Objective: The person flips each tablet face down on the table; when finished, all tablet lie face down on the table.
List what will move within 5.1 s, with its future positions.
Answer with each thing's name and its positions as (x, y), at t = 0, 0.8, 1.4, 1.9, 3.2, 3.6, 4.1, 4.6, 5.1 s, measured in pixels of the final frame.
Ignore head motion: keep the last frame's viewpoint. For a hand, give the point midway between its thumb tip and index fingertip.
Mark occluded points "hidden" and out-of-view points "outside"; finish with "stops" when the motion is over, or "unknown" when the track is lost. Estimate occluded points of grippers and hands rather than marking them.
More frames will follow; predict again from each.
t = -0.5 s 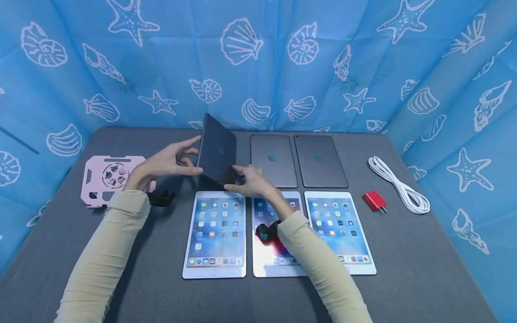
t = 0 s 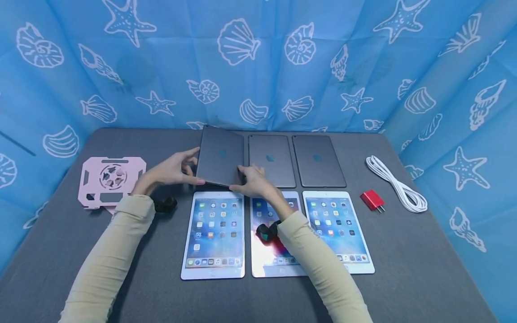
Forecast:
left hand: (207, 164) (208, 169) (211, 170) (221, 173) (279, 190) (298, 195) (311, 201) (315, 202) (315, 203)
right hand: (239, 176) (241, 176) (239, 178) (253, 180) (347, 226) (358, 243) (363, 251) stops

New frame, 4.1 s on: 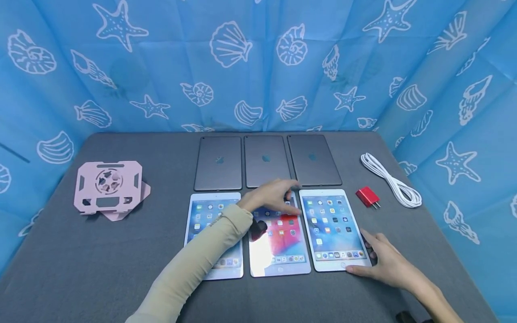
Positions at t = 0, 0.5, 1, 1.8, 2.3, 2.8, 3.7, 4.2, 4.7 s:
white tablet with gold back and blue wallpaper: (334, 228) (333, 228) (333, 228) (338, 223) (342, 219) (345, 217) (338, 216) (328, 215) (322, 215)
left hand: (307, 199) (310, 201) (311, 201) (312, 200) (317, 199) (323, 198) (331, 179) (327, 177) (320, 177)
right hand: (359, 247) (360, 250) (360, 250) (364, 242) (366, 239) (365, 237) (353, 237) (339, 242) (332, 249)

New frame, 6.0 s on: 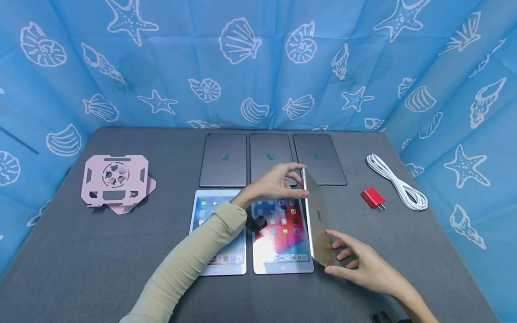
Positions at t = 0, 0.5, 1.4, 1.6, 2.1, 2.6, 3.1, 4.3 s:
white tablet with gold back and blue wallpaper: (319, 217) (320, 219) (328, 222) (330, 222) (335, 223) (338, 223) stops
left hand: (312, 181) (311, 184) (313, 190) (313, 192) (316, 194) (318, 197) stops
right hand: (331, 249) (332, 252) (346, 253) (349, 254) (355, 253) (360, 252) stops

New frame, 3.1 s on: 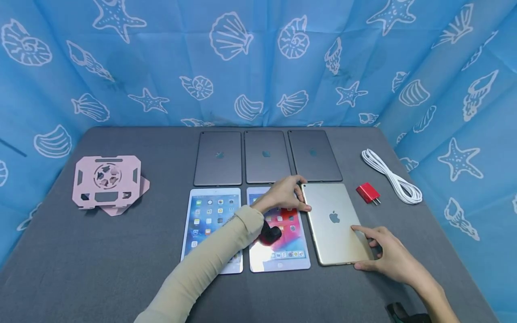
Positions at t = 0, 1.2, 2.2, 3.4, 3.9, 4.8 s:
left hand: (314, 195) (313, 196) (274, 186) (260, 195) (260, 201) (261, 200)
right hand: (358, 247) (357, 248) (319, 234) (306, 251) (305, 251) (303, 245)

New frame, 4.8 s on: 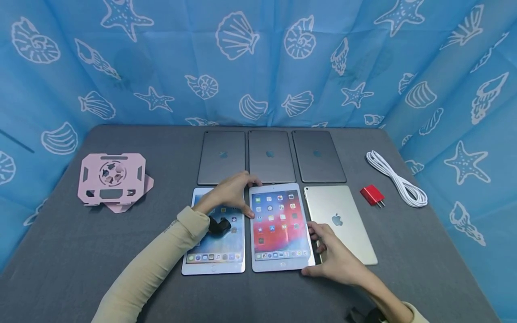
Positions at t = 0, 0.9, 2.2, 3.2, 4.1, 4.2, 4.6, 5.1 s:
white tablet with gold back and red wallpaper: (281, 225) (284, 220) (297, 219) (301, 218) (297, 217) (297, 217) (293, 217) (286, 219)
left hand: (264, 200) (269, 199) (289, 199) (296, 197) (302, 175) (301, 174) (297, 175) (287, 177)
right hand: (306, 246) (305, 237) (311, 236) (310, 237) (301, 241) (300, 245) (297, 248) (294, 250)

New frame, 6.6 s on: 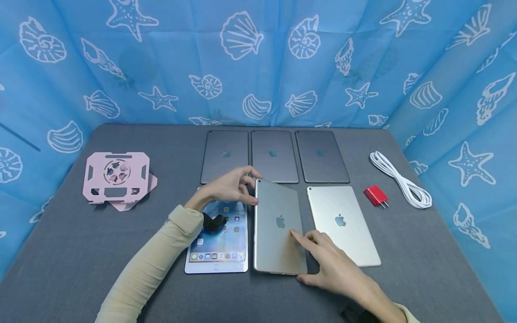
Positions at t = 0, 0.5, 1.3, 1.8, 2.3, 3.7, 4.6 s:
left hand: (265, 191) (264, 195) (263, 198) (264, 198) (265, 197) (229, 197) (211, 200)
right hand: (299, 254) (304, 254) (304, 254) (305, 254) (304, 254) (260, 245) (248, 250)

